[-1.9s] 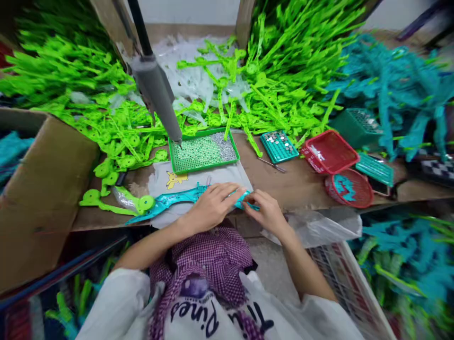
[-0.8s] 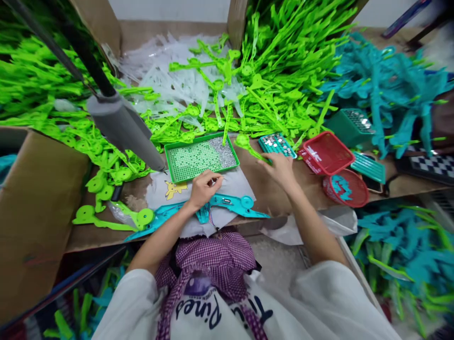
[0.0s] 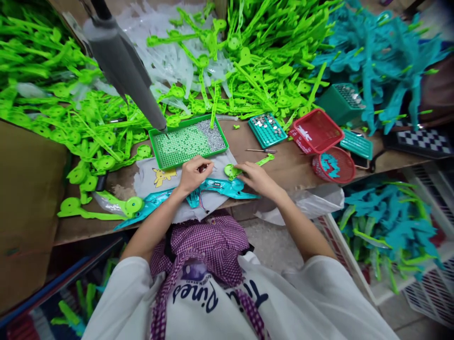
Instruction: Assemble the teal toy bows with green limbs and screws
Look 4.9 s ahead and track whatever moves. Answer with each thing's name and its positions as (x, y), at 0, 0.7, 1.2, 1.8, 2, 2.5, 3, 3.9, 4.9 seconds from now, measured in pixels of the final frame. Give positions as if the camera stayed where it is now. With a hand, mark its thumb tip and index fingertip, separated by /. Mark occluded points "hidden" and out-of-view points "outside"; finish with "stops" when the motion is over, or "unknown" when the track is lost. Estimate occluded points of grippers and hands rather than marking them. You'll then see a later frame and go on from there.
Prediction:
thin light wire: (201, 200) (202, 203) (200, 201) (222, 165) (212, 160) (227, 168) (219, 196) (224, 196) (248, 161)
left hand: (213, 164)/(213, 167) (214, 165)/(214, 168) (214, 164)/(213, 167) (217, 167)/(216, 167) (212, 161)/(211, 163) (219, 168)/(218, 169) (220, 205)/(223, 199) (224, 196)/(222, 197) (244, 183)/(245, 173)
right hand: (236, 175)/(231, 170) (245, 182)/(235, 182) (242, 183)/(233, 183) (224, 157)/(225, 169) (210, 149)/(216, 159) (240, 173)/(241, 176) (219, 196)/(223, 197) (227, 195)/(225, 196) (245, 151)/(249, 156)

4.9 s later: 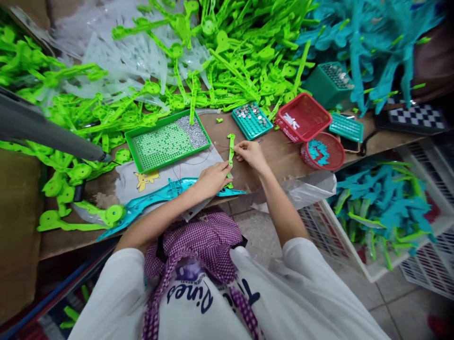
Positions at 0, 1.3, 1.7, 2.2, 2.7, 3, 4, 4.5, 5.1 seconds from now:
thin light wire: (233, 157) hidden (191, 168) stops
left hand: (230, 180)/(231, 169) (228, 156)/(231, 145) (237, 157)/(238, 155) (224, 166)/(229, 158) (229, 167)/(227, 167) (229, 166)/(226, 170) (230, 166)/(225, 170) (228, 166)/(225, 168) (224, 169)/(229, 169)
right hand: (228, 147)/(234, 151) (230, 150)/(232, 148) (228, 150)/(231, 147) (229, 150)/(231, 149) (229, 151)/(231, 148) (228, 151)/(231, 148) (240, 149)/(235, 149) (237, 164)/(229, 156) (236, 167)/(230, 156)

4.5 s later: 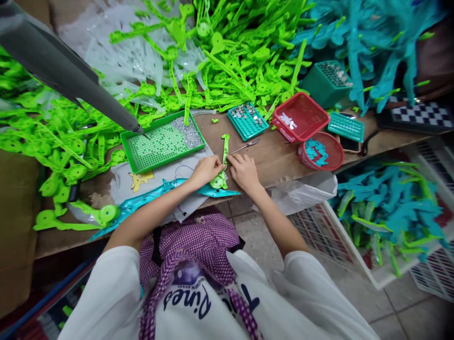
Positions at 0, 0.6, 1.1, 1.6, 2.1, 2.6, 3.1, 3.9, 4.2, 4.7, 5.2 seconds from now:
left hand: (223, 167)/(220, 169) (219, 170)/(224, 170) (219, 169)/(225, 169) (225, 179)/(225, 171) (221, 175)/(225, 171) stops
right hand: (232, 165)/(225, 157) (232, 167)/(226, 157) (230, 164)/(223, 161) (224, 161)/(227, 160) (225, 163)/(227, 161) stops

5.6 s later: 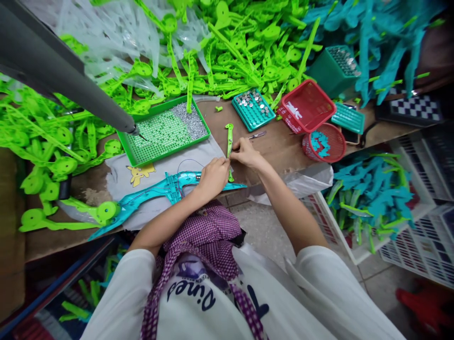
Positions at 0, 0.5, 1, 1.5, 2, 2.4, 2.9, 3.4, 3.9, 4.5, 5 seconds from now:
thin light wire: (188, 159) (188, 159) (188, 161) (186, 163) (193, 167) hidden hidden hidden hidden hidden hidden
left hand: (227, 166)/(228, 165) (227, 166)/(228, 162) (227, 170)/(228, 161) (225, 164)/(222, 167) (230, 173)/(229, 171) (208, 180)/(219, 174) (207, 183)/(215, 178) (207, 181)/(214, 179) (207, 177)/(215, 177) (205, 178)/(209, 178) (201, 176)/(205, 179)
right hand: (229, 155)/(232, 149) (236, 152)/(232, 143) (232, 155)/(227, 149) (229, 157)/(226, 151) (228, 157)/(227, 153) (228, 157)/(225, 151) (229, 156)/(226, 150) (225, 149)/(221, 135) (219, 180)/(213, 174) (213, 184)/(208, 176) (211, 185)/(208, 181)

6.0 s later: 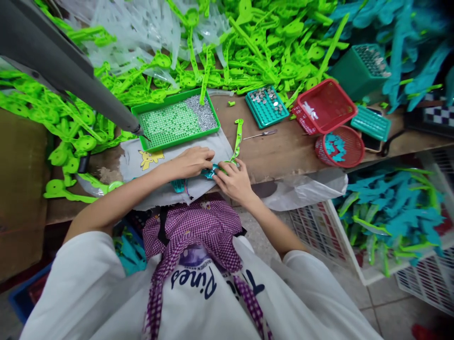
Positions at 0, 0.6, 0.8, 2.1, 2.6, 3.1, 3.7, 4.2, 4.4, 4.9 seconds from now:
clear plastic limb insert: (221, 94) (221, 94) (221, 94) (221, 94) (221, 94) (221, 94) (221, 94) (225, 90) (249, 83) (274, 130)
left hand: (205, 167)/(207, 173) (218, 162)/(228, 159) (228, 158)/(234, 155) (224, 167)/(230, 160) (224, 166)/(231, 163) (224, 166)/(234, 164) stops
right hand: (214, 176)/(212, 174) (246, 162)/(242, 155) (244, 158)/(237, 153) (235, 169)/(230, 164) (235, 167)/(230, 162) (244, 155)/(237, 151) (217, 92)/(216, 92) (230, 93)/(238, 92) (256, 81)/(263, 82) (275, 123)/(285, 125)

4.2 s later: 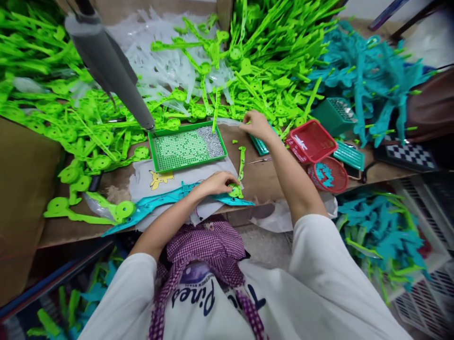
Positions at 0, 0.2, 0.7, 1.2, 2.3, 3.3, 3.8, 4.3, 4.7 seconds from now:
clear plastic limb insert: (231, 123) (253, 120) (278, 160) (285, 165) (247, 173) stops
green bow limb half: hidden hidden (256, 93) (256, 93) (256, 93) (256, 93) (259, 96) (268, 113) (282, 114)
left hand: (230, 189)/(240, 187) (230, 189)/(240, 187) (230, 189)/(240, 187) (231, 189)/(239, 186) (230, 190)/(238, 178) (231, 188)/(246, 184) stops
right hand: (236, 125)/(242, 125) (260, 120)/(265, 121) (279, 155)/(286, 156) (273, 166)/(269, 171) (240, 179)/(247, 173) (247, 152)/(242, 151) (270, 118)/(266, 115) (275, 135)/(271, 128) (300, 120)/(301, 116)

